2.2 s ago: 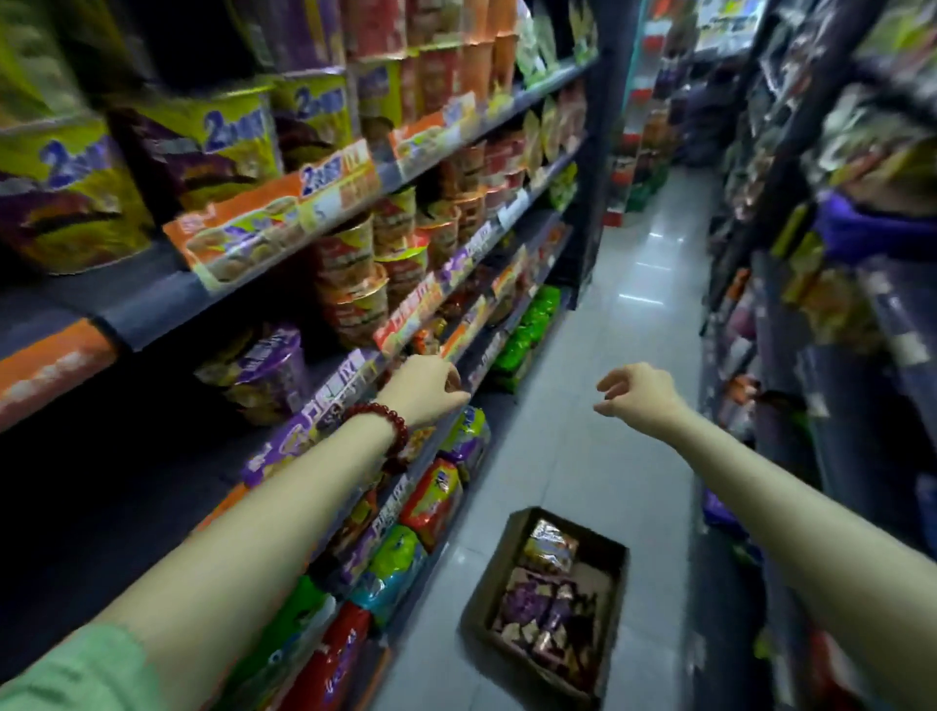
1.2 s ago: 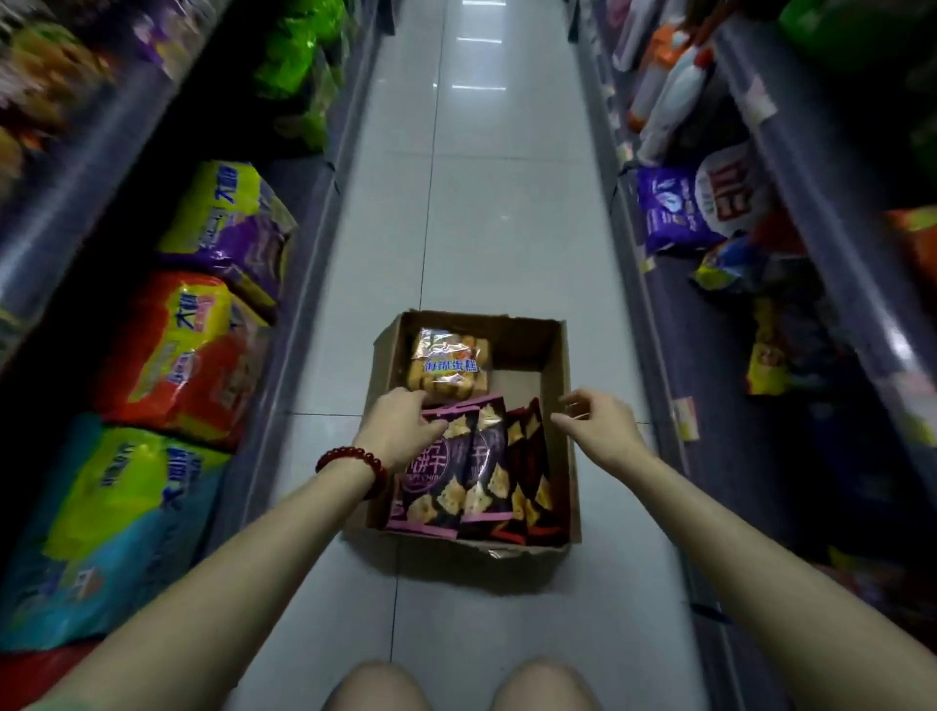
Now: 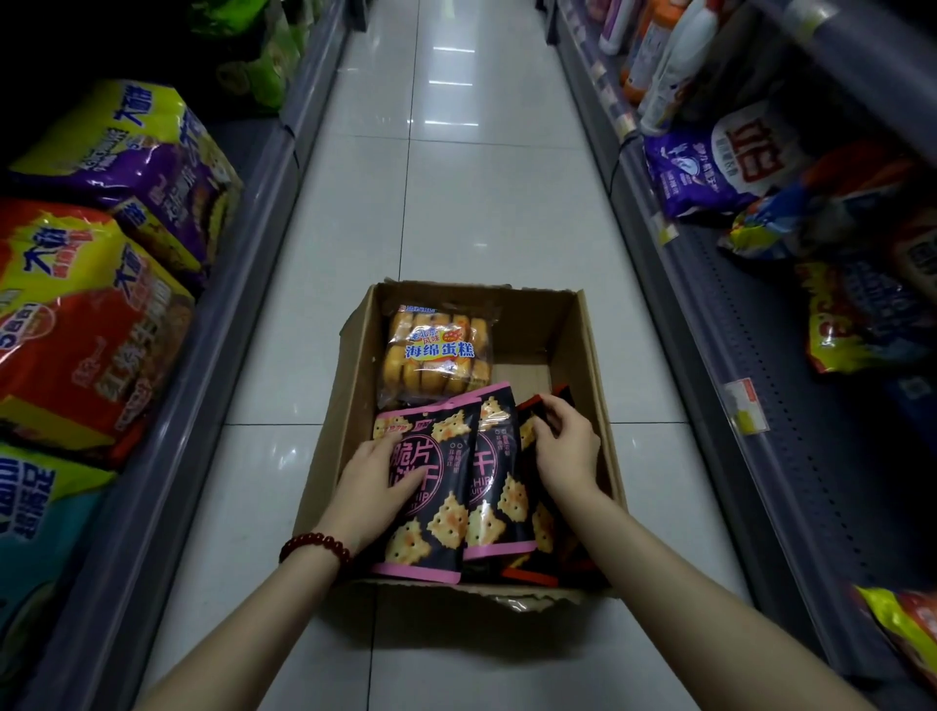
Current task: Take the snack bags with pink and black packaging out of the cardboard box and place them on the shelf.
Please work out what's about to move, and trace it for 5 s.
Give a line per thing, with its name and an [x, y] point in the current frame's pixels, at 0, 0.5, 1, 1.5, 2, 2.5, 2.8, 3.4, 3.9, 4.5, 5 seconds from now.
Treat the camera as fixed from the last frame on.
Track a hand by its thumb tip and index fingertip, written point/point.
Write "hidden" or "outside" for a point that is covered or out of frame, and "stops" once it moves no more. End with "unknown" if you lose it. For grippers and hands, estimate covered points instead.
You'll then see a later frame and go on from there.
pink and black biscuit bag: [425, 491] [442, 486] [449, 487] [458, 466] [140, 113] hidden hidden hidden hidden hidden hidden
red and black biscuit bag: [539, 491] [548, 484] [551, 489] [565, 449] [631, 38] hidden hidden hidden hidden hidden hidden
left hand: [427, 464]/[402, 422] [430, 464]/[417, 433] [440, 473]/[408, 454] [451, 459]/[401, 409] [204, 178]/[95, 167] unknown
right hand: [539, 417]/[542, 390] [562, 413]/[556, 385] [534, 436]/[549, 394] [567, 413]/[576, 377] [654, 60]/[645, 31] unknown

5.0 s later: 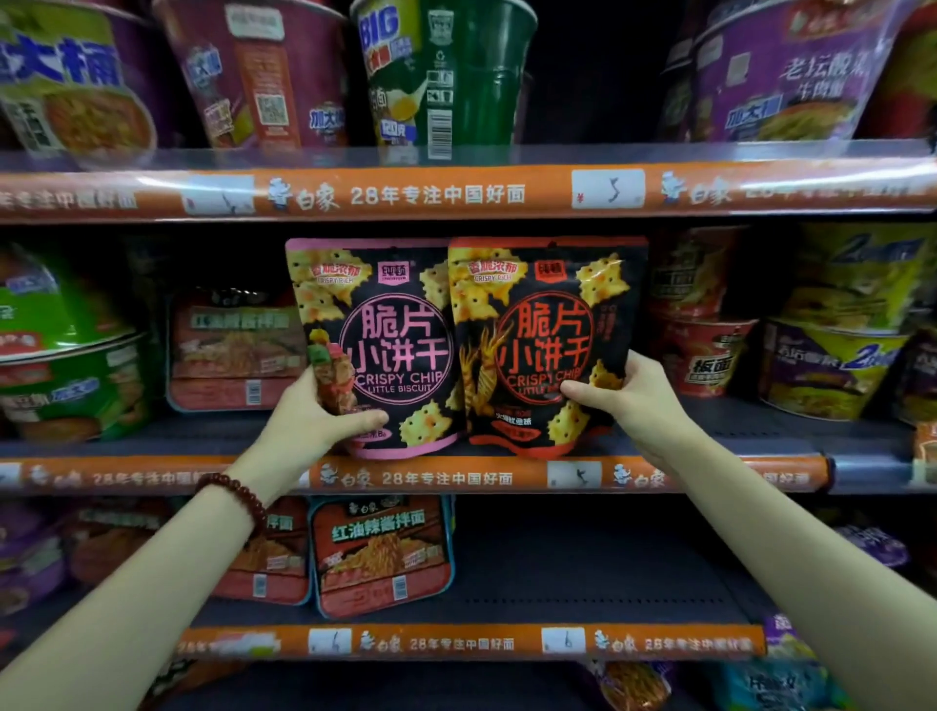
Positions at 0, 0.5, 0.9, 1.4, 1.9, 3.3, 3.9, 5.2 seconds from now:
red and black biscuit bag: [542, 347] [539, 346] [539, 347] [538, 349] [522, 350] stops
left hand: [392, 411]/[360, 358] [393, 417]/[375, 365] [398, 419]/[377, 368] [387, 410]/[359, 380] [480, 423]/[475, 412] outside outside outside
right hand: [561, 387]/[570, 356] [551, 404]/[561, 360] [546, 408]/[557, 369] [547, 401]/[583, 357] [619, 418]/[625, 406] outside outside outside

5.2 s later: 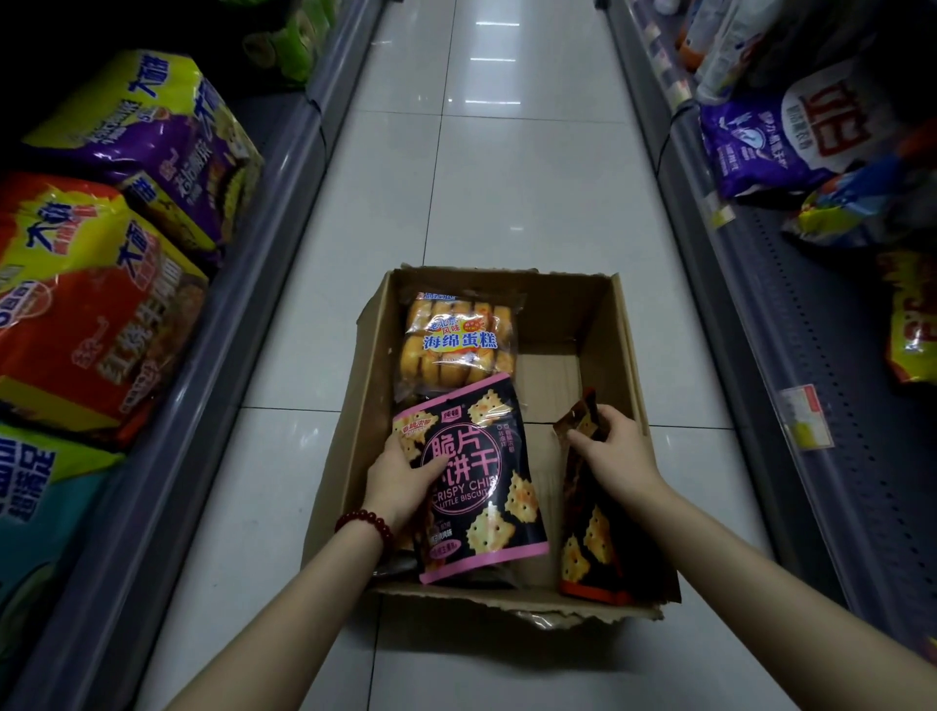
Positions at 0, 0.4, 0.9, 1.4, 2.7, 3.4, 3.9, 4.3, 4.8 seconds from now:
pink and black biscuit bag: [468, 476] [480, 476] [495, 471] [475, 470] hidden hidden hidden hidden hidden
left hand: [451, 453]/[416, 430] [464, 447]/[427, 413] [571, 472]/[482, 400] [505, 465]/[450, 395] unknown
right hand: [563, 427]/[581, 404] [567, 420]/[569, 404] [575, 420]/[570, 405] [565, 465]/[578, 409] unknown

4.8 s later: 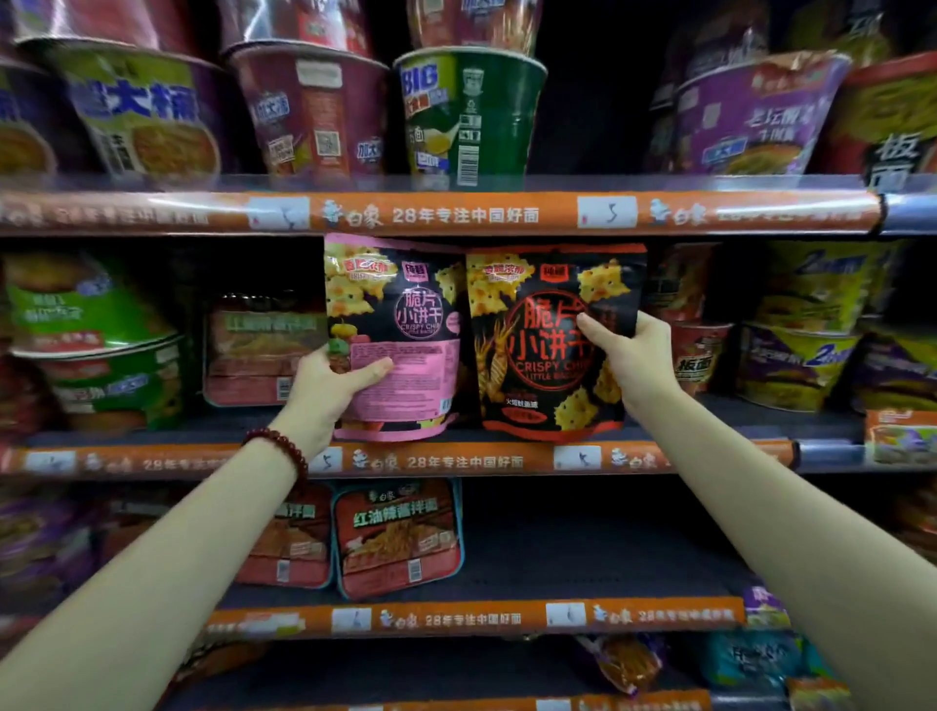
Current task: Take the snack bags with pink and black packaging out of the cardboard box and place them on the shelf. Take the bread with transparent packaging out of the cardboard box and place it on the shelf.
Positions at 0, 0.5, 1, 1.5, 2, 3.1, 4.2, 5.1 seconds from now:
pink and black biscuit bag: [395, 337] [411, 346] [412, 345] [413, 347] [410, 348] hidden hidden hidden
left hand: [393, 359]/[377, 348] [424, 402]/[414, 369] [419, 411]/[416, 366] [413, 412]/[411, 375] [406, 410]/[375, 392] [875, 566]/[853, 555] outside outside
right hand: [579, 314]/[579, 316] [568, 368]/[571, 350] [551, 398]/[562, 358] [553, 406]/[561, 372] [551, 393]/[570, 358] outside outside outside

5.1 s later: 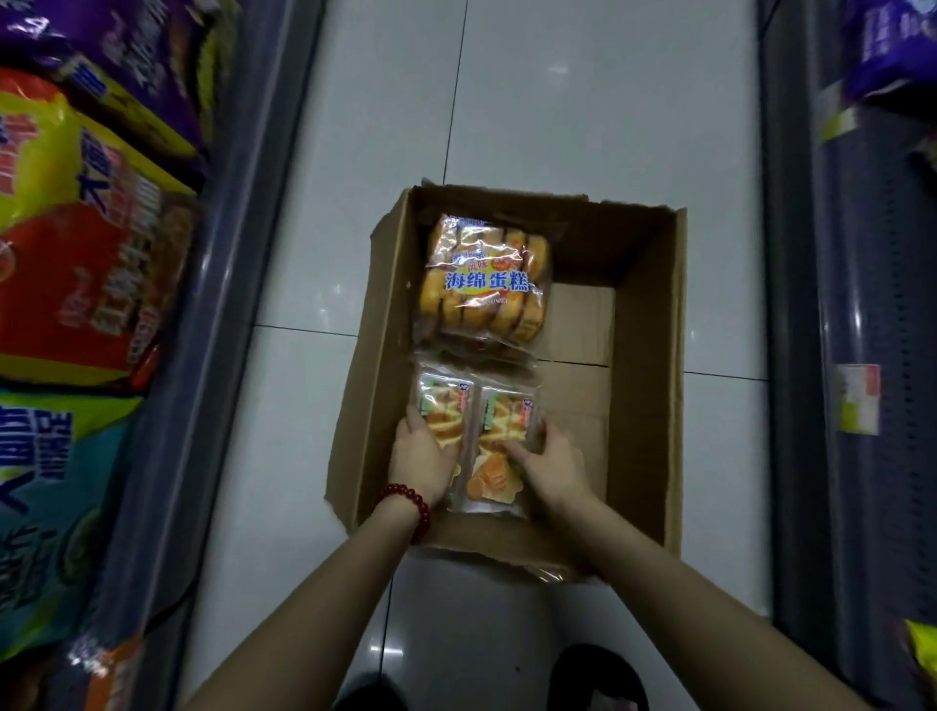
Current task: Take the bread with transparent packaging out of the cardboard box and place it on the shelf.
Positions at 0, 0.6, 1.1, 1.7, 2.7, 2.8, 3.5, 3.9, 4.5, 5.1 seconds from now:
small bread in clear wrapper: [442, 432] [469, 443] [486, 456] outside hidden hidden hidden hidden hidden hidden
small bread in clear wrapper: [501, 447] [530, 446] [588, 466] hidden hidden hidden hidden hidden hidden hidden
left hand: [453, 444]/[415, 407] [476, 447]/[452, 409] [484, 489]/[476, 444] unknown
right hand: [500, 441]/[523, 423] [531, 433]/[554, 396] [592, 448]/[607, 427] unknown

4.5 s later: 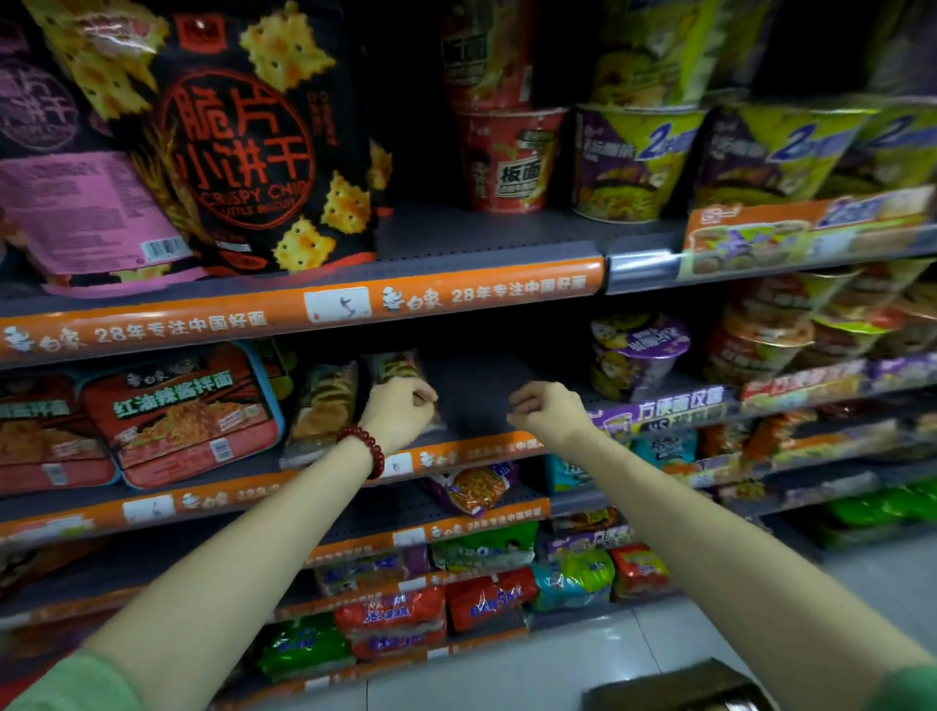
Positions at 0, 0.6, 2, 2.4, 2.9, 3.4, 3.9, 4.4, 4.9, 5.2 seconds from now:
left hand: [427, 400]/[437, 400] [756, 529]/[744, 521] outside outside outside outside outside/[711, 706] outside outside outside
right hand: [510, 414]/[511, 400] [841, 609]/[845, 599] outside outside outside outside outside outside outside outside

